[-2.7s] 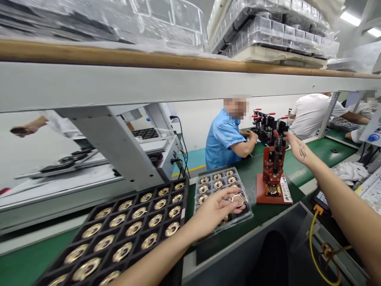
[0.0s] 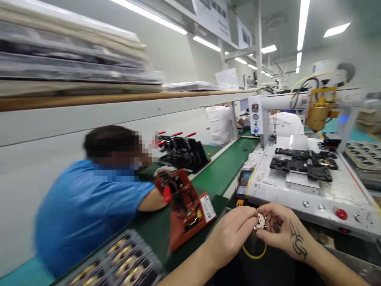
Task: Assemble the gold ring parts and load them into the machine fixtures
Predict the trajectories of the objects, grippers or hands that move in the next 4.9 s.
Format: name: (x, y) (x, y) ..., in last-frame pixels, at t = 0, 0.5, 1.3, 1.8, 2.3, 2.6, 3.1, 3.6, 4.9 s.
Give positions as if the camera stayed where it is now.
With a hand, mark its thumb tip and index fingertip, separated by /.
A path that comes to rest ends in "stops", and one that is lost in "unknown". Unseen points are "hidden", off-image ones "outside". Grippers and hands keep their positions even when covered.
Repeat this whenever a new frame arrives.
gold ring case: (260, 222) (363, 193) (323, 157) (322, 160) (319, 155) (319, 155) (319, 155) (319, 155) hidden
gold ring case: (324, 162) (324, 153) (323, 140) (294, 162) (292, 220) (284, 229) (274, 232) (272, 231) (269, 240)
round brown disc: hidden hidden hidden hidden hidden hidden (280, 220) hidden (290, 252)
left hand: (255, 228)/(263, 226) (322, 161)/(319, 157) (318, 150)/(316, 147) (284, 173)/(285, 167) (287, 235)/(291, 223) (281, 243)/(285, 231) (275, 246)/(277, 237) (275, 245)/(277, 237) (272, 244)/(276, 236)
right hand: (257, 236)/(254, 220) (360, 202)/(358, 189) (320, 161)/(323, 159) (316, 159)/(319, 160) (356, 216)/(367, 222) (297, 236)/(292, 233) (283, 236)/(276, 231) (290, 247)/(284, 238) (291, 245)/(294, 255)

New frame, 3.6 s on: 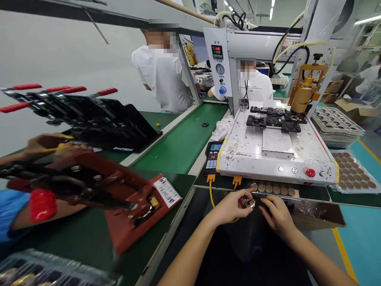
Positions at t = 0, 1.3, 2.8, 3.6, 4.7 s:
gold ring case: (249, 203) (248, 219) (253, 222) (234, 226) (150, 212)
round brown disc: hidden (266, 217) (255, 222) (237, 222) (164, 203)
left hand: (251, 211)/(252, 203) (249, 218)/(252, 206) (255, 229)/(257, 213) (237, 224)/(237, 223) outside
right hand: (263, 208)/(259, 202) (268, 212)/(269, 217) (258, 221)/(265, 227) (240, 229)/(236, 210) (162, 212)/(160, 202)

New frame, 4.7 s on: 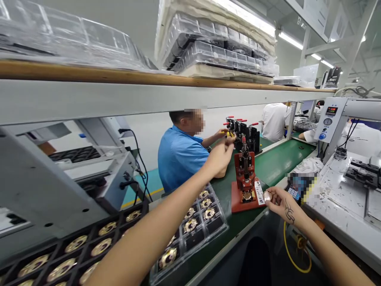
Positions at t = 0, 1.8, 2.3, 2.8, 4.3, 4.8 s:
gold ring case: (248, 196) outside outside hidden hidden hidden
gold ring case: (268, 196) (250, 197) stops
gold ring case: (168, 257) (168, 257) (168, 257) (174, 243) hidden outside
left hand: (238, 146)/(237, 149) outside outside (179, 243)/(178, 247) outside outside
right hand: (266, 201)/(265, 194) (251, 177)/(241, 175) unknown

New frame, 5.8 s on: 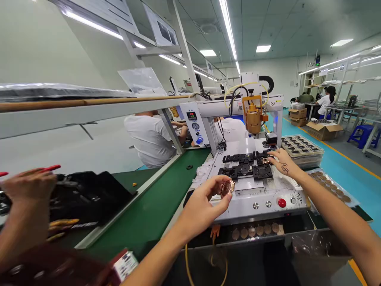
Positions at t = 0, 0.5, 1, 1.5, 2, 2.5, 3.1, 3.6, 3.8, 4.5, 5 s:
gold ring case: (228, 188) (268, 248) (267, 252) (266, 251) (265, 237) (245, 253) (244, 266) (245, 267) (246, 267) (224, 273) outside
gold ring case: (267, 160) (259, 163) (259, 163) (259, 163) (259, 163) hidden hidden hidden hidden hidden hidden
round brown disc: hidden hidden (273, 233) (278, 234) (284, 236) (264, 251) (244, 267) (245, 268) (246, 267) (224, 273) outside
left hand: (228, 196)/(229, 186) (269, 259)/(272, 242) (269, 266)/(274, 250) (268, 266)/(273, 251) (271, 248)/(268, 234) (245, 251)/(252, 241) (242, 267)/(251, 250) (245, 269)/(253, 251) (250, 275)/(254, 252) (234, 276)/(235, 272) outside
right hand: (270, 160)/(270, 160) (288, 214)/(290, 215) (277, 237)/(272, 229) (285, 257)/(278, 260) (284, 236)/(283, 232) (267, 245)/(272, 256) (254, 263)/(262, 271) (255, 262)/(262, 273) (255, 263)/(263, 274) (234, 270)/(238, 266) outside

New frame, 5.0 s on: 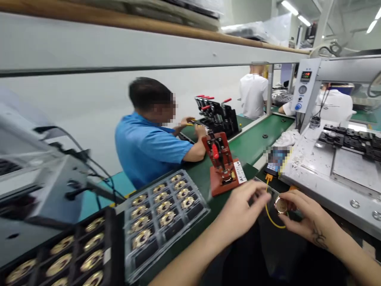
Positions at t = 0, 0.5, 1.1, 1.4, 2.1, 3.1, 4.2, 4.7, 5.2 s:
gold ring case: (281, 206) (252, 174) (233, 173) (228, 176) (226, 179) stops
gold ring case: (227, 180) (227, 180) (224, 177) (214, 179) (178, 192) (207, 221) outside hidden hidden
gold ring case: (167, 218) (167, 218) (167, 218) (167, 218) (167, 218) (167, 218) (167, 218) (168, 217) (198, 193)
round brown disc: hidden (218, 180) (219, 177) (209, 180) (154, 197) (181, 241) outside hidden hidden
round brown disc: (281, 206) (246, 176) (228, 174) (223, 176) (217, 183) (217, 183) hidden hidden hidden
red-handled toggle press lever: (215, 151) (208, 104) (208, 118) (208, 118) (202, 105) (214, 152) stops
left hand: (266, 193)/(269, 192) (202, 102)/(207, 114) (228, 182)/(229, 178) (216, 184)/(216, 181) (171, 197)/(173, 187) (198, 235)/(203, 214) outside (171, 216)/(174, 216) (195, 197)/(196, 198)
right hand: (283, 211)/(276, 200) (251, 182)/(249, 174) (235, 177)/(233, 175) (230, 179)/(228, 176) (199, 100)/(196, 114) (201, 221)/(200, 223) (228, 253)/(228, 242) (252, 241)/(249, 236) unknown

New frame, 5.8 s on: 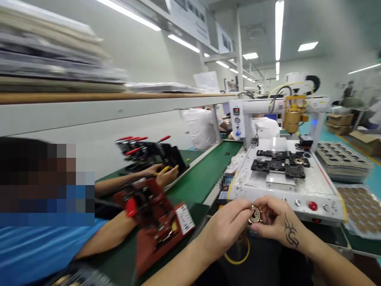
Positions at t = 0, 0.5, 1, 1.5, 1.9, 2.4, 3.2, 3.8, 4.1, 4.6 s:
gold ring case: (299, 161) (302, 156) (302, 152) (277, 151) (272, 167) (284, 232) (281, 238) (282, 229) (272, 231) (268, 235)
gold ring case: (255, 214) (353, 186) (333, 164) (301, 156) (305, 155) (293, 154) (293, 154) (293, 154) hidden hidden
round brown disc: hidden hidden hidden hidden hidden hidden hidden (301, 237) (290, 236) (287, 247)
left hand: (249, 219)/(258, 215) (301, 161)/(297, 158) (305, 153)/(301, 151) (280, 159)/(279, 154) (269, 177)/(270, 170) (284, 248)/(288, 235) (282, 255)/(288, 243) (288, 245)/(285, 229) (275, 237)/(274, 228) (267, 238)/(272, 232)
right hand: (253, 226)/(252, 211) (340, 196)/(339, 185) (318, 167)/(319, 164) (295, 161)/(296, 161) (301, 159)/(302, 160) (319, 215)/(322, 218) (298, 255)/(288, 253) (301, 234)/(300, 229) (290, 232)/(293, 238) (289, 238)/(294, 255)

